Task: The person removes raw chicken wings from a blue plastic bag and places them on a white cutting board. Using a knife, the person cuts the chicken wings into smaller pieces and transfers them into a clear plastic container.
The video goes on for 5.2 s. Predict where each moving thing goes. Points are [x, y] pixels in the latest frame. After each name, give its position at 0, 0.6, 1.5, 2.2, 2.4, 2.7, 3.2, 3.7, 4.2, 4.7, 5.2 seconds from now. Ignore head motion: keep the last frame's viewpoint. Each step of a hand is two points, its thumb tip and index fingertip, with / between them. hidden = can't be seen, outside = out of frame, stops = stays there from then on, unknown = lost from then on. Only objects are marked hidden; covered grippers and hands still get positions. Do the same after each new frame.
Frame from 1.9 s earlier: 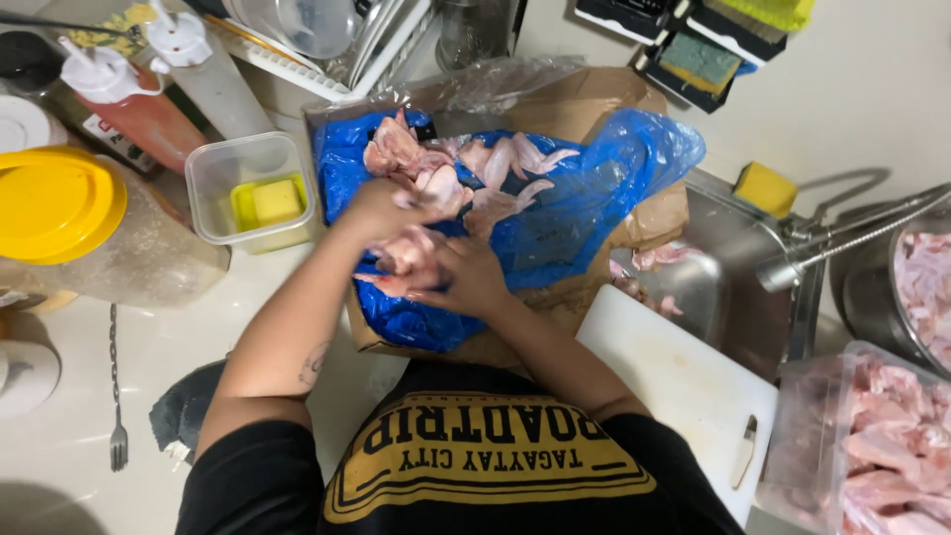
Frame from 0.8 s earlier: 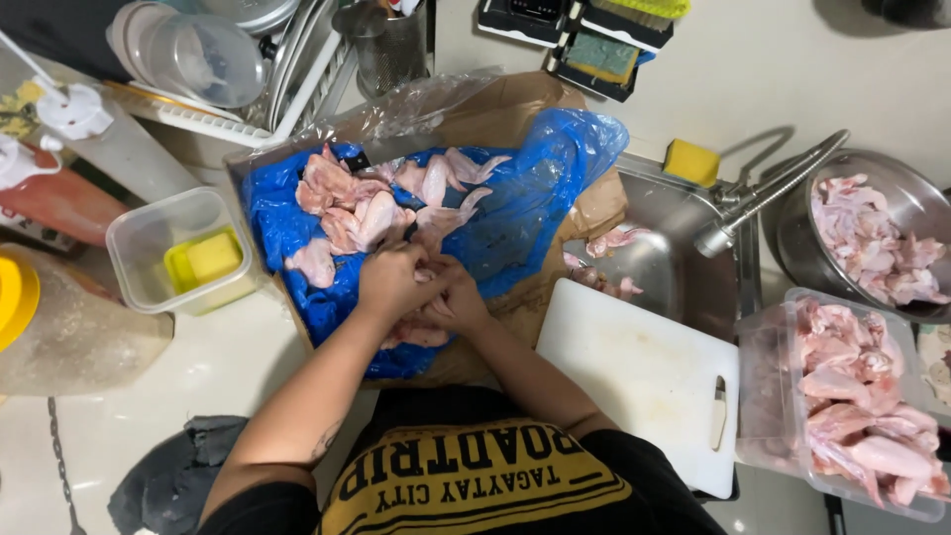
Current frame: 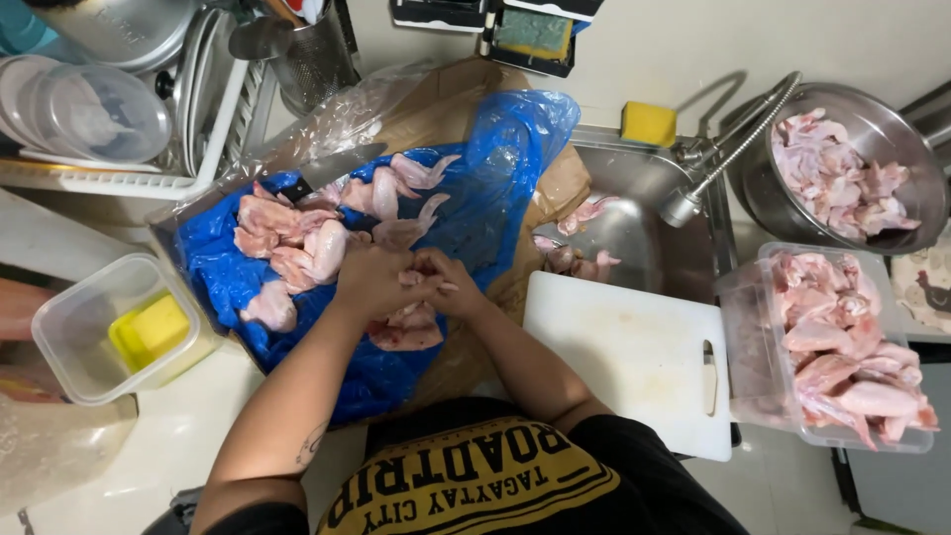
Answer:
small clump of raw chicken wings: [409, 309] [408, 300] [411, 307] [358, 277] [337, 260] [324, 255] [346, 275] [342, 282] [354, 282] [388, 288] [415, 280]
large clump of raw chicken wings: [291, 239] [291, 229] [273, 236] [273, 236] [273, 236] [266, 231] [272, 226] [271, 229] [273, 226] [286, 224] [288, 225]
left hand: [438, 288]/[404, 282] [245, 235]/[274, 242] [402, 288]/[401, 272] [333, 271]/[330, 258] [310, 264]/[296, 257] [272, 242]/[251, 242] [300, 207]/[293, 212] [286, 211]/[282, 213] [298, 208]/[294, 215] [310, 236]/[305, 228] [280, 238]/[248, 232]
right hand: [417, 274]/[415, 265] [430, 276]/[410, 266] [408, 315]/[420, 267] [385, 299]/[380, 280] [353, 292]/[344, 276] [332, 305]/[335, 307] [357, 281]/[357, 289] [344, 296]/[341, 287] [348, 323]/[369, 262] [420, 328]/[427, 289] [452, 287]/[452, 291]

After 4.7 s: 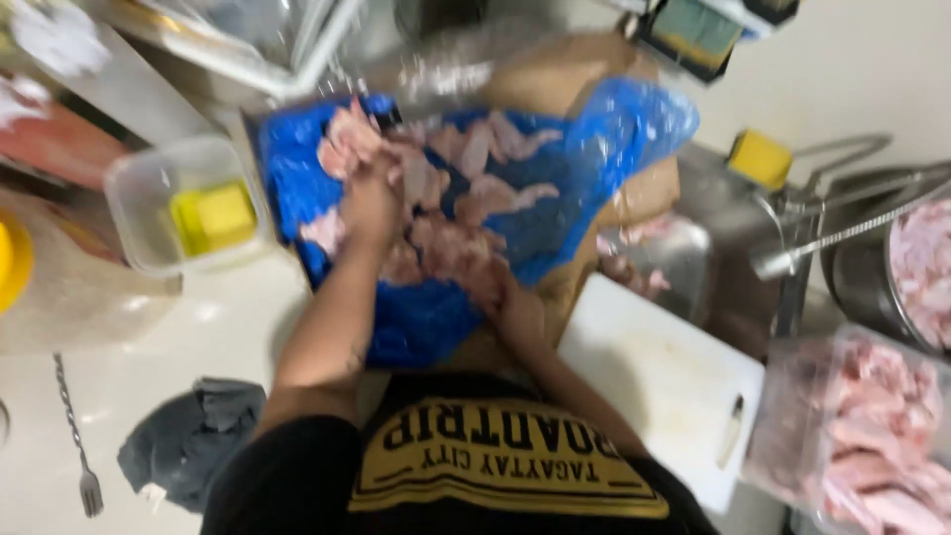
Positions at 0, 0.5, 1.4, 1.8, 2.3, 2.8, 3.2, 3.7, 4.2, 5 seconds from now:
small clump of raw chicken wings: [459, 253] [481, 251] [488, 282] [488, 292] [492, 283] [484, 284] [485, 297] [481, 298] [508, 273] [483, 293]
large clump of raw chicken wings: [374, 156] [382, 160] [381, 174] [381, 174] [381, 174] [381, 174] [381, 174] [381, 174] [383, 177] [376, 186]
left hand: [397, 177]/[394, 166] [377, 173]/[347, 157] [449, 318]/[473, 254] [431, 323]/[456, 265] [449, 303]/[455, 262] [457, 335]/[460, 277] [458, 330]/[464, 285] [450, 333]/[471, 294] [390, 244]/[389, 187] [464, 315]/[464, 282]
right hand: [480, 302]/[496, 266] [517, 269]/[512, 271] [544, 259]/[530, 269] [533, 263]/[504, 276] [505, 278]/[500, 277] [482, 296]/[485, 272] [491, 272]/[482, 277] [490, 274]/[496, 262] [538, 250]/[512, 257] [464, 324]/[465, 298]

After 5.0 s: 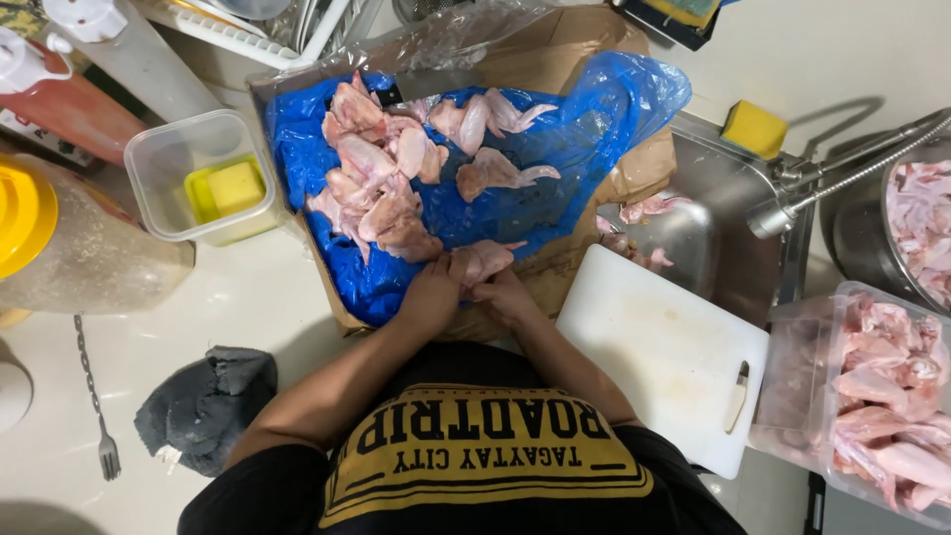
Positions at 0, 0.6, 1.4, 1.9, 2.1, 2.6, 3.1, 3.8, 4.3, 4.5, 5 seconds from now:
small clump of raw chicken wings: [480, 263] [476, 271] [485, 254] [466, 219] [464, 232] [477, 237] [493, 211] [416, 142] stops
left hand: [462, 286]/[462, 254] [463, 292]/[460, 273] [473, 278]/[466, 245] [439, 247]/[460, 198] [441, 253]/[458, 221] [463, 264]/[439, 226] [483, 233]/[447, 212] [410, 155]/[406, 117] [426, 240]/[428, 230] [413, 236]/[426, 223] [454, 256]/[431, 210]
right hand: [462, 292]/[463, 268] [449, 300]/[453, 278] [489, 258]/[486, 254] [509, 243]/[467, 219] [495, 254]/[467, 238] [484, 265]/[494, 238] [499, 221]/[516, 215] [452, 215]/[459, 182] [534, 209]/[505, 188] [490, 227]/[496, 207] [495, 219]/[487, 204]

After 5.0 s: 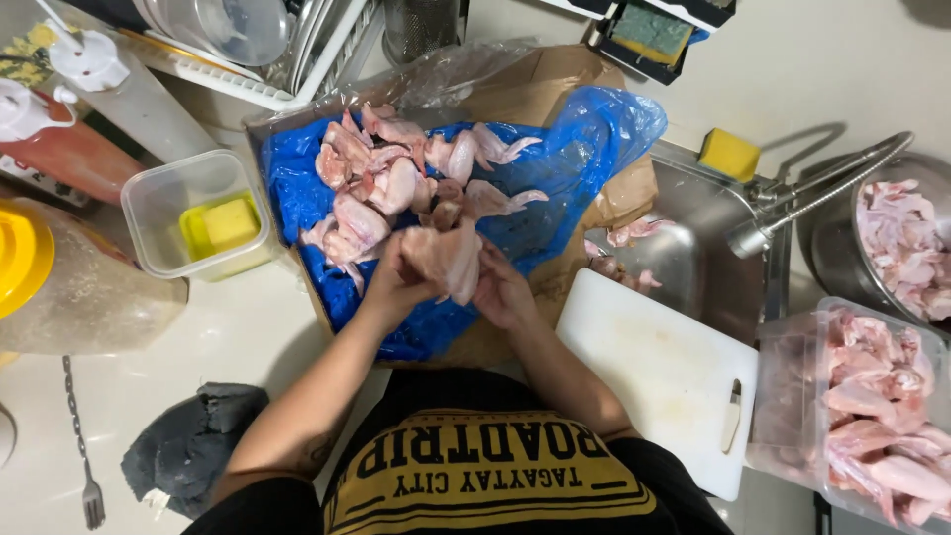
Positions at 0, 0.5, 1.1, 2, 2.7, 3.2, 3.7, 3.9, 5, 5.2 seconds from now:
black-handled kitchen knife: [397, 128] [397, 128] [397, 128] [397, 128] [397, 128] [397, 128] [378, 133] [372, 135] [544, 204] [621, 310]
raw chicken wing with thick drumette: [444, 259] [440, 274] [411, 263] [431, 294] [442, 301] [624, 332] [654, 358] [653, 358] [618, 346] [610, 357]
raw chicken wing with pointed tip: [493, 199] [493, 199] [493, 199] [538, 226] [579, 227] hidden hidden hidden hidden hidden
large clump of raw chicken wings: [360, 193] [360, 193] [360, 193] [360, 193] [393, 235] [410, 240] [418, 224] stops
left hand: [446, 286]/[422, 243] [441, 291]/[433, 267] [426, 277]/[412, 262] [383, 287]/[371, 251] [362, 230]/[373, 212] [372, 222]/[374, 196] [334, 152]/[336, 144] [343, 147]/[335, 130] [517, 240]/[504, 232] [567, 327]/[571, 307]
right hand: [484, 249]/[476, 235] [445, 288]/[449, 244] [412, 254]/[401, 240] [441, 285]/[453, 256] [450, 326]/[457, 300] [620, 354]/[635, 339] [655, 385]/[667, 379] [651, 388]/[669, 377] [612, 369]/[627, 359] [601, 381]/[617, 368]

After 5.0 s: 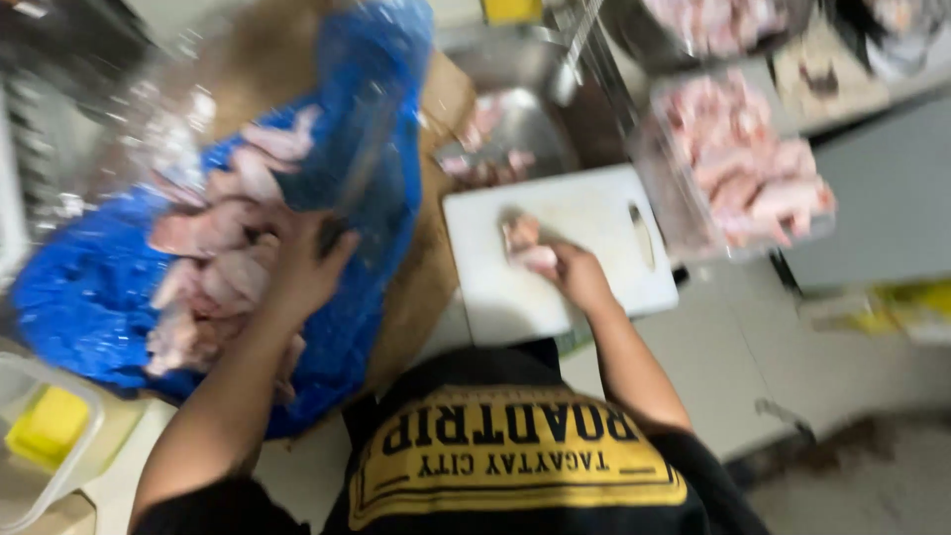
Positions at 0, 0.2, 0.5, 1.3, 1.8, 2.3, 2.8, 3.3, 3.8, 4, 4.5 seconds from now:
black-handled kitchen knife: [354, 186] [497, 228] [556, 250] [499, 294] [534, 281] [492, 298] [482, 298] [439, 315] [445, 308] [453, 308] [478, 285]
raw chicken wing with thick drumette: [528, 247] [525, 263] [537, 281] [537, 273] [550, 273] [549, 277] [532, 249] [573, 254] [747, 59] [708, 77] [707, 96]
left hand: [362, 230]/[349, 227] [470, 268]/[464, 246] [522, 280]/[521, 265] [474, 319]/[464, 309] [514, 297]/[504, 285] [460, 320]/[458, 301] [441, 322]/[448, 316] [414, 339]/[403, 336] [418, 333]/[421, 309] [429, 333]/[420, 324] [459, 315]/[451, 313]
right hand: [535, 271]/[541, 253] [531, 288]/[537, 267] [539, 298]/[542, 279] [551, 296]/[557, 282] [552, 300]/[569, 296] [559, 288]/[578, 280] [519, 263]/[543, 227] [566, 252]/[586, 221] [771, 50]/[784, 48] [740, 60]/[740, 59] [673, 60]/[713, 61]

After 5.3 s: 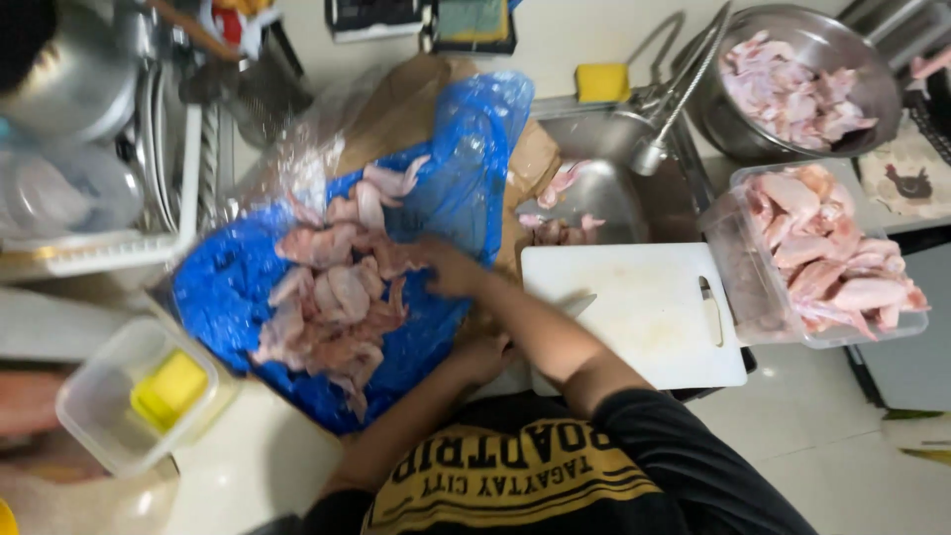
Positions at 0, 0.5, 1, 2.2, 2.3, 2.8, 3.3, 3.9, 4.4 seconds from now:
black-handled kitchen knife: [547, 322] [547, 319] [549, 315] [556, 292] [584, 297] [645, 314] [577, 331] [576, 341] [520, 293]
small raw chicken wing: [398, 256] [438, 251] [438, 248] [596, 317] [602, 323] [607, 330] [610, 332] [615, 322] [623, 292]
left hand: [528, 343]/[519, 340] [523, 339]/[518, 324] [531, 324]/[518, 313] [536, 330]/[523, 315] [557, 331]/[549, 312] [600, 338]/[597, 325] [551, 344]/[544, 332] [550, 358]/[537, 351] [501, 323]/[487, 310]
right hand: [424, 283]/[403, 251] [445, 292]/[450, 262] [425, 292]/[424, 257] [601, 343]/[615, 326] [598, 341]/[613, 335] [605, 347]/[622, 346] [611, 353]/[628, 352] [646, 335]/[665, 340] [601, 292]/[650, 268]

